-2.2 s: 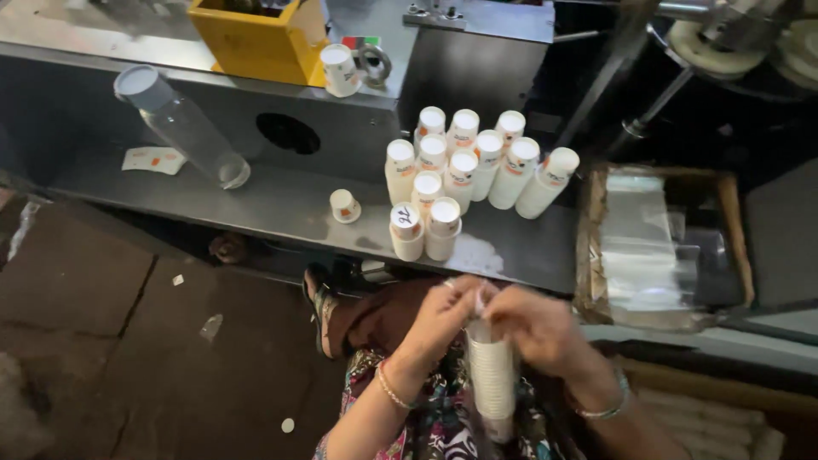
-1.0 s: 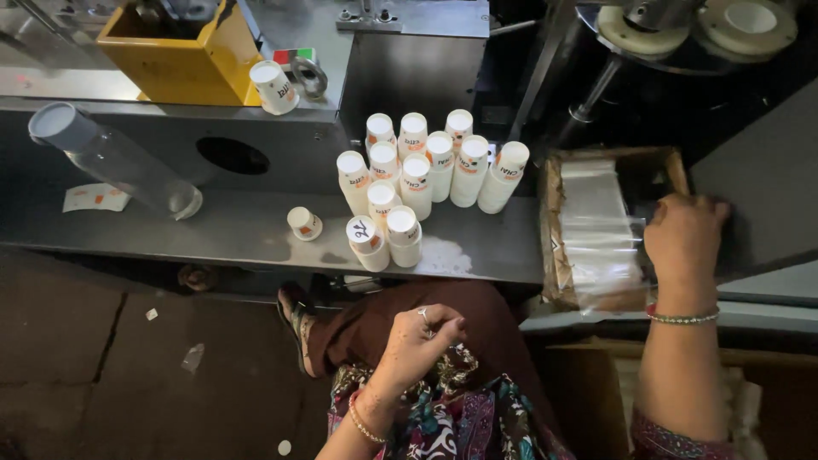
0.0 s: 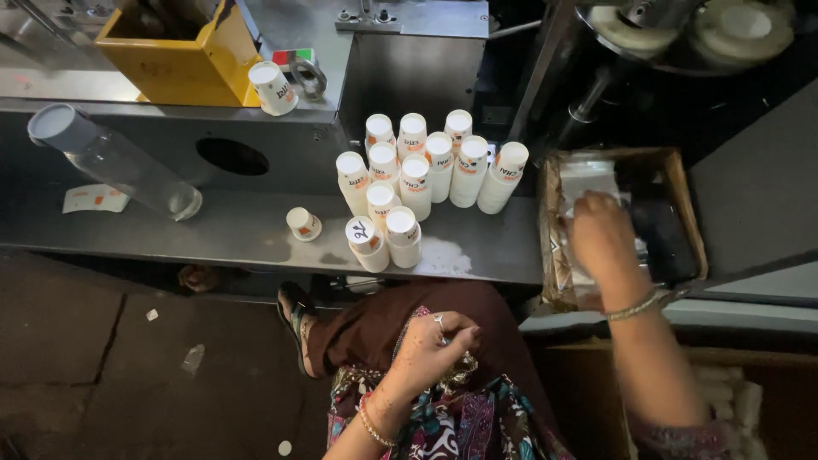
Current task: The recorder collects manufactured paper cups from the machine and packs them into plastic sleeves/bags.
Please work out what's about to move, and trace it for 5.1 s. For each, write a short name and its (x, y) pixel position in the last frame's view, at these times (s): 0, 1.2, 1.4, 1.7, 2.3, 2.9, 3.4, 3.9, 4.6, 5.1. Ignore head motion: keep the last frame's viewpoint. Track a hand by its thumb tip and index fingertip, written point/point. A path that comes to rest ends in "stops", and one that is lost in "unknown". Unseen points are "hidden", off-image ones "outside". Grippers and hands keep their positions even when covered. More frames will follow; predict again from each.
short stack of white paper cups: (502, 178) (502, 178) (502, 178) (502, 178) (502, 178) (499, 197) (470, 251) (470, 251) (470, 251) (462, 327)
clear plastic sleeve: hidden (493, 378) (504, 384) (498, 384) (466, 344) (491, 371) (478, 358) (489, 367) (506, 277) (468, 352)
left hand: (471, 333)/(473, 332) (465, 329)/(468, 327) (473, 323)/(471, 327) (485, 313)/(476, 327) (451, 299)/(454, 300) (452, 327)/(454, 325) (451, 335)/(469, 313) (453, 333)/(462, 346) (442, 261)/(448, 254) (440, 288)/(443, 282)
right hand: (568, 222)/(579, 212) (485, 345)/(481, 340) (492, 343)/(488, 337) (507, 341)/(504, 334) (508, 328)/(503, 323) (497, 181)/(504, 170) (476, 314)/(477, 291) (488, 335)/(491, 340) (480, 217)/(478, 218) (465, 271)/(462, 265)

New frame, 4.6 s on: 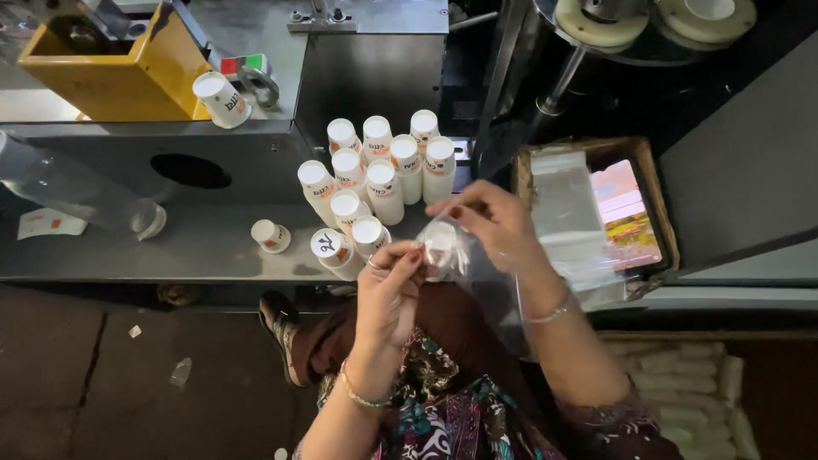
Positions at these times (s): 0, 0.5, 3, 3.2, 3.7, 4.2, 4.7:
short stack of white paper cups: (441, 250) (442, 325) hidden hidden hidden hidden hidden
short stack of white paper cups: (438, 171) (438, 171) (438, 171) (438, 171) (428, 176) (401, 250) (401, 250)
clear plastic sleeve: (479, 275) (449, 350) hidden hidden hidden hidden hidden
clear plastic sleeve: hidden hidden hidden (445, 308) (413, 381) (435, 381) (404, 407)
left hand: (414, 262)/(421, 254) (419, 286)/(422, 280) (451, 316)/(457, 301) (435, 325)/(437, 318) (413, 346)/(401, 348) (424, 364)/(428, 349) (394, 342)/(404, 337)
right hand: (450, 214)/(449, 216) (441, 269)/(438, 263) unknown

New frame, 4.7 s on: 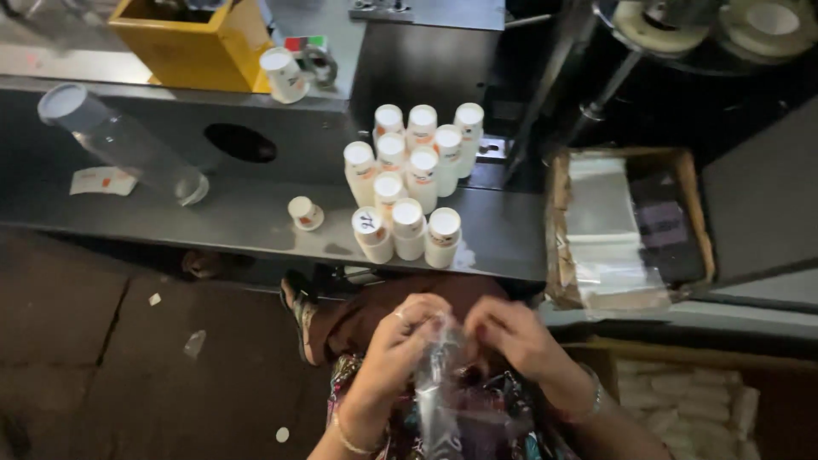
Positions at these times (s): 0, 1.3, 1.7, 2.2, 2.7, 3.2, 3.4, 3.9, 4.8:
short stack of white paper cups: (442, 238) (464, 321) (485, 371) (629, 364) hidden hidden hidden hidden hidden
short stack of white paper cups: (446, 160) (446, 160) (446, 160) (446, 160) (446, 160) (446, 160) (446, 160) (439, 161) (432, 245)
clear plastic sleeve: (441, 390) (471, 348) (484, 370) (624, 366) hidden hidden hidden hidden hidden
clear plastic sleeve: hidden hidden hidden hidden hidden (582, 261) (530, 314) (484, 359) (479, 365)
left hand: (435, 327)/(444, 322) (435, 276)/(437, 270) (481, 344)/(484, 322) (466, 322)/(470, 318) (461, 309)/(463, 310) (474, 293)/(476, 287) (492, 294)/(491, 279) (463, 316)/(457, 320) (450, 322)/(458, 296)
right hand: (480, 335)/(476, 338) (458, 265)/(456, 259) (497, 288)/(497, 283) (622, 359)/(625, 346) (592, 226)/(589, 218) (586, 250)/(595, 246) (539, 302)/(546, 300) (452, 158)/(459, 143) (467, 335)/(455, 304)

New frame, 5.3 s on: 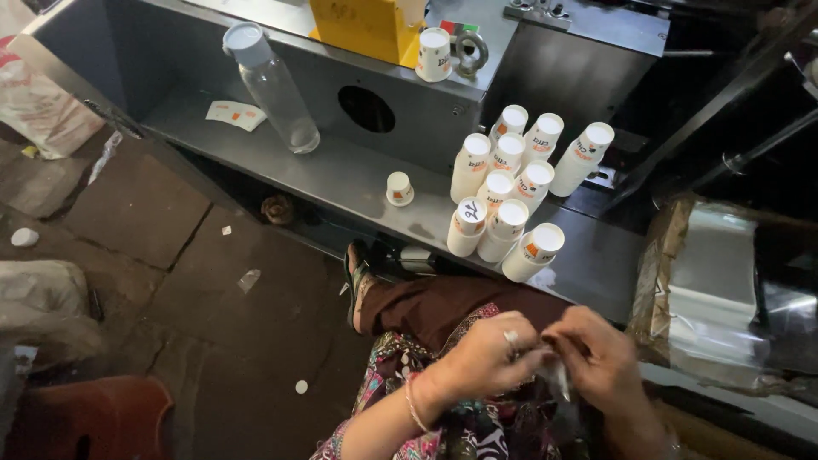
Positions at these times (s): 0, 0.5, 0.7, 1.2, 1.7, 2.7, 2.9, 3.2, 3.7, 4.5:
short stack of white paper cups: (533, 253) (533, 253) (534, 281) (505, 349) (557, 407) hidden hidden hidden hidden hidden
clear plastic sleeve: (560, 390) (583, 279) (536, 291) (503, 338) (546, 413) hidden hidden hidden hidden hidden
clear plastic sleeve: hidden hidden hidden hidden hidden hidden hidden (539, 338) (545, 355) (546, 358)
smartphone: (795, 319) (795, 319) (795, 319) (795, 319) (795, 319) (795, 319) (795, 319) (795, 319) (795, 319) (762, 297)
left hand: (542, 355)/(529, 354) (520, 262)/(528, 258) (503, 281)/(505, 279) (513, 289)/(518, 284) (556, 384)/(552, 362) (528, 336)/(529, 334) (512, 324)/(512, 328) (509, 295)/(526, 306) (524, 326)/(526, 327) (526, 331)/(529, 331)
right hand: (553, 335)/(553, 331) (565, 231)/(564, 228) (542, 275)/(541, 265) (534, 335)/(528, 322) (574, 369)/(588, 362) (623, 179)/(621, 177) (612, 199)/(612, 199) (596, 345)/(586, 345) (775, 288)/(772, 286) (773, 286)/(767, 294)

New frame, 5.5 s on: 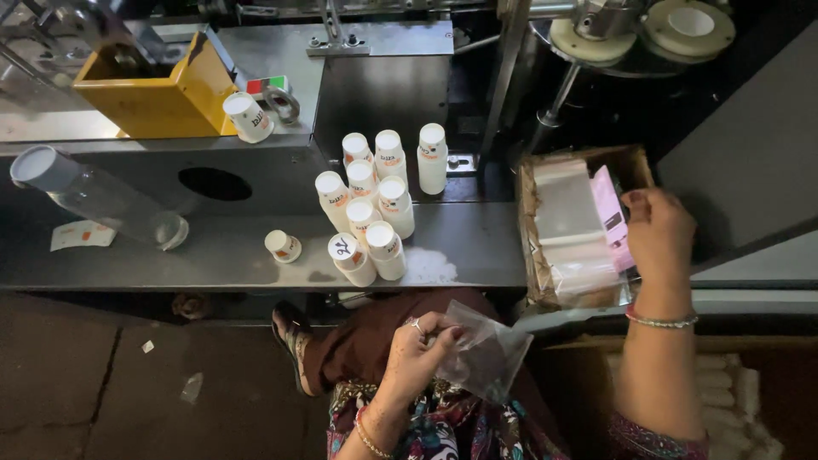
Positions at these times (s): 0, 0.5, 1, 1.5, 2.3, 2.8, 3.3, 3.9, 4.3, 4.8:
short stack of white paper cups: (432, 158) (432, 158) (432, 158) (432, 158) (432, 158) (432, 158) (425, 169) (396, 269) stops
clear plastic sleeve: (483, 350) (479, 352) (474, 354) (484, 350) (440, 341) (442, 371) (444, 401) (448, 374) (444, 406) (440, 376)
smartphone: (613, 220) (619, 218) (623, 222) (606, 241) stops
left hand: (453, 334)/(456, 331) (454, 335)/(457, 335) (452, 338)/(453, 337) (452, 342)/(461, 339) (394, 346)/(392, 347) (421, 326)/(421, 322) (441, 358)/(431, 356) (428, 358)/(434, 340) (406, 335)/(407, 325) (405, 343)/(411, 345)
right hand: (635, 198)/(632, 201) (645, 212)/(650, 202) (652, 213)/(656, 205) (531, 285)/(517, 265) (479, 312)/(474, 314) (458, 341)/(456, 335) (430, 165)/(440, 146) (447, 296)/(443, 276) (449, 353)/(449, 356) (442, 339)/(444, 354)

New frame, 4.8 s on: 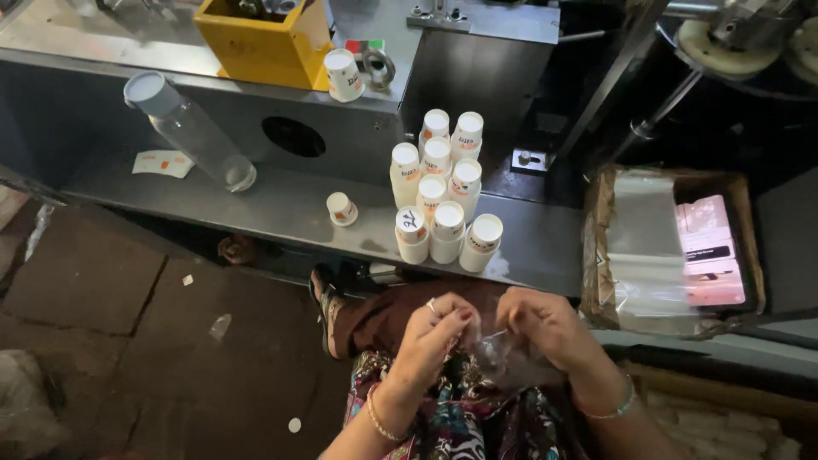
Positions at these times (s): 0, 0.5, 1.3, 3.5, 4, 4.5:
short stack of white paper cups: (481, 243) (481, 243) (493, 307) hidden hidden hidden
clear plastic sleeve: (501, 358) (527, 317) (497, 327) hidden hidden hidden
long stack of white paper cups: hidden hidden hidden outside (804, 124) (553, 277)
left hand: (469, 318)/(475, 321) (497, 319)/(494, 316) (468, 275)/(471, 269) unknown
right hand: (511, 321)/(507, 337) (511, 273)/(509, 278) (500, 261)/(500, 257) unknown

